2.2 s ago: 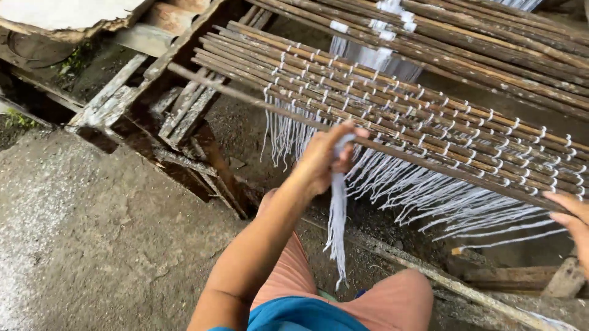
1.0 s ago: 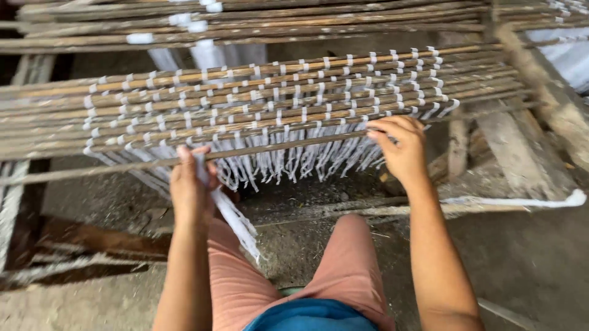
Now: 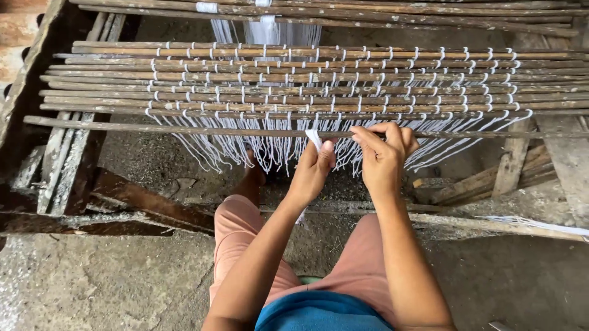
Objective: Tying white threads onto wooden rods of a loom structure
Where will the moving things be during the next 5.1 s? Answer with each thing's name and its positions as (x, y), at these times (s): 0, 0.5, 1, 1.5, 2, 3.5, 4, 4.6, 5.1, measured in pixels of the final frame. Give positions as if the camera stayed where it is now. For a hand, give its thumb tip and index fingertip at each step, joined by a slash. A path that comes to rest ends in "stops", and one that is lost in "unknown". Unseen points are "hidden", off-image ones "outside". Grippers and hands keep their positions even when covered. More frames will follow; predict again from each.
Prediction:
bundle of white threads: (311, 161) (305, 152) (303, 151) (299, 148) (285, 150) (270, 152) (270, 149) (275, 148) (289, 143)
single white thread: hidden hidden (334, 172) (324, 181) (349, 182) (399, 191) outside (571, 211) (497, 190)
single white thread: hidden hidden hidden hidden (340, 135) (372, 163) outside (543, 176) (471, 181)
left hand: (329, 143)/(336, 149) (307, 151)/(308, 150) (302, 149)/(305, 150) (293, 144)/(298, 146) (288, 145)/(292, 148) (273, 149)/(278, 155) (275, 146)/(276, 157) (278, 148)/(283, 155) (291, 145)/(295, 150)
right hand: (356, 134)/(351, 129) (320, 156)/(319, 146) (324, 148)/(323, 141) (329, 144)/(328, 142) (360, 141)/(358, 135) (382, 144)/(366, 149) (505, 141)/(492, 152) (512, 138)/(488, 147) (335, 221)/(341, 224)

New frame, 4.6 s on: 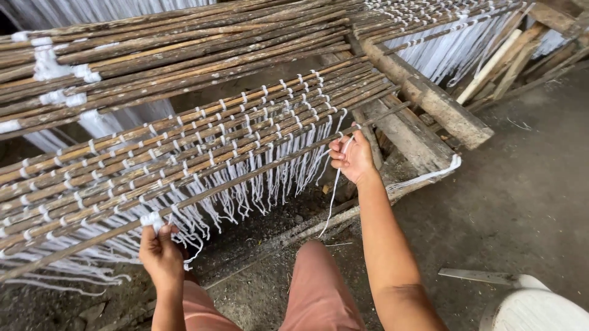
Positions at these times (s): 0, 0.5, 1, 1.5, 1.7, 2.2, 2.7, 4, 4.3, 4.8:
bundle of white threads: (160, 228) (173, 216) (170, 219) (175, 224) (175, 223) (172, 222) (169, 223) (168, 221) (158, 224) (147, 233)
single white thread: (334, 188) (336, 162) stops
left hand: (163, 226)/(172, 230) (176, 217)/(182, 219) (172, 220)/(183, 216) (172, 220)/(183, 217) (171, 220)/(182, 216) (170, 219)/(175, 216) (169, 216)/(176, 215) (172, 218)/(174, 212) (148, 224)/(151, 220) (150, 230)/(156, 225)
right hand: (352, 128)/(341, 142) (270, 261)/(279, 260) (213, 233)/(207, 244) (178, 212)/(177, 205) (182, 210)/(180, 205) (189, 203)/(189, 198) (193, 201)/(185, 203) (182, 222)/(181, 205) (188, 211)/(181, 199) (254, 177)/(244, 187)

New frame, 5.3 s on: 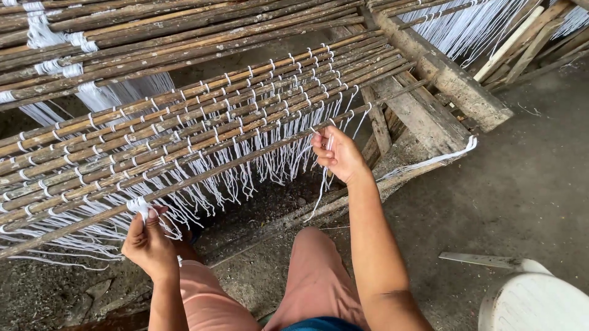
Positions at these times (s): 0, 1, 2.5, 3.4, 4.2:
bundle of white threads: (145, 213) (155, 212) (140, 225) (141, 225) (136, 224)
left hand: (152, 211)/(154, 206) (157, 210)/(154, 209) (143, 220)/(148, 223) (138, 220)/(146, 224) (133, 223)/(139, 219)
right hand: (326, 125)/(321, 137) (200, 219)/(203, 222) (214, 175)/(211, 177) (271, 187)/(268, 197) (139, 206)/(140, 208)

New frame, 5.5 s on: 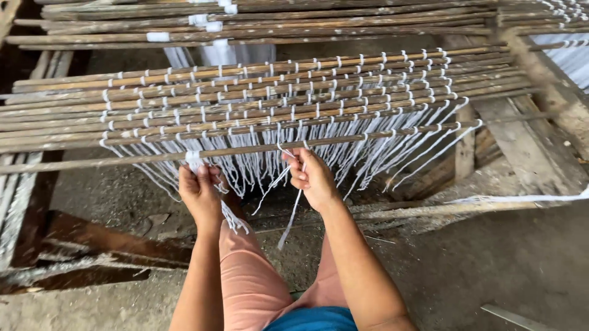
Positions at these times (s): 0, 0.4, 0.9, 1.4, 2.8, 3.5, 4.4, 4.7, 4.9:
bundle of white threads: (202, 177) (206, 176) (206, 178) (203, 168) (193, 170) (192, 172) (192, 167) (199, 172) (185, 174)
left hand: (200, 166)/(204, 170) (201, 166)/(207, 170) (201, 165)/(206, 169) (197, 171)/(206, 174) (185, 170)/(195, 170) (189, 169)/(201, 175) (183, 170)/(196, 169) (186, 174)/(197, 175) (171, 170)/(182, 169)
right hand: (301, 148)/(289, 155) (334, 139)/(318, 151) (289, 200)/(290, 210) (214, 167)/(213, 158) (238, 154)/(241, 154) (272, 150)/(260, 160) (278, 257)/(287, 258) (209, 165)/(209, 163) (211, 156)/(207, 151)

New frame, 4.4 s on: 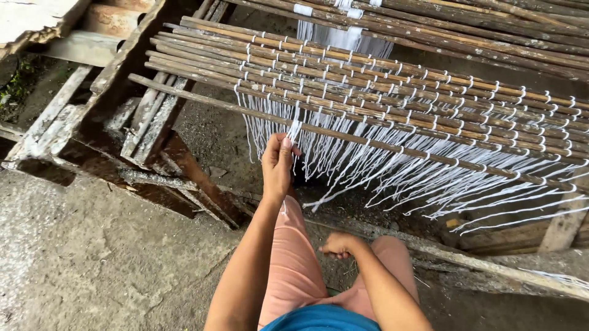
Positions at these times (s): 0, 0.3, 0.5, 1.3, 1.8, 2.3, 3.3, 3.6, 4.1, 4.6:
bundle of white threads: (293, 140) (296, 146) (287, 144) (290, 145) (295, 149) (288, 151) (291, 148) (289, 147) (285, 155) (273, 140)
left hand: (285, 140)/(295, 143) (287, 144)/(295, 148) (277, 136)/(286, 139) (290, 145)/(293, 144) (286, 136)/(292, 137) (300, 145)/(300, 156) (297, 142)/(303, 152) (294, 141)/(302, 147) (281, 153)/(286, 160) (255, 137)/(261, 155)
right hand: (318, 251)/(326, 257) (305, 143)/(305, 142) (313, 136)/(311, 130) (304, 141)/(304, 137) (317, 139)/(320, 136) (320, 148)/(315, 152) (309, 186)/(309, 200) (325, 221)/(328, 238) (294, 203)/(290, 207) (279, 145)/(278, 145)

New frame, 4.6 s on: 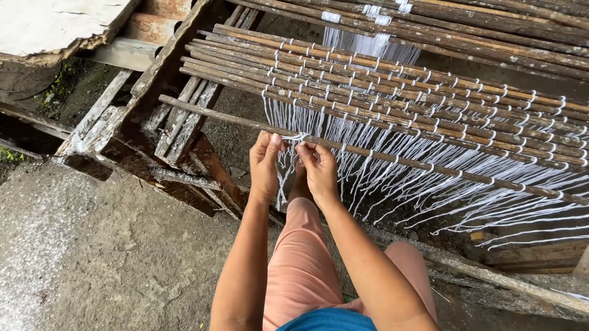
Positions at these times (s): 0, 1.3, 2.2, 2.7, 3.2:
long wooden rod: (391, 158) (391, 158) (391, 158) (391, 158) (399, 136)
bundle of white threads: (293, 141) (267, 137) hidden hidden hidden
left hand: (276, 137)/(280, 154) (259, 142)/(260, 141) (247, 134)/(242, 132) (231, 142)/(219, 112) (217, 96)/(224, 89)
right hand: (298, 145)/(297, 145) (275, 154)/(268, 151) (277, 186)/(279, 157) (556, 243)/(550, 235) outside

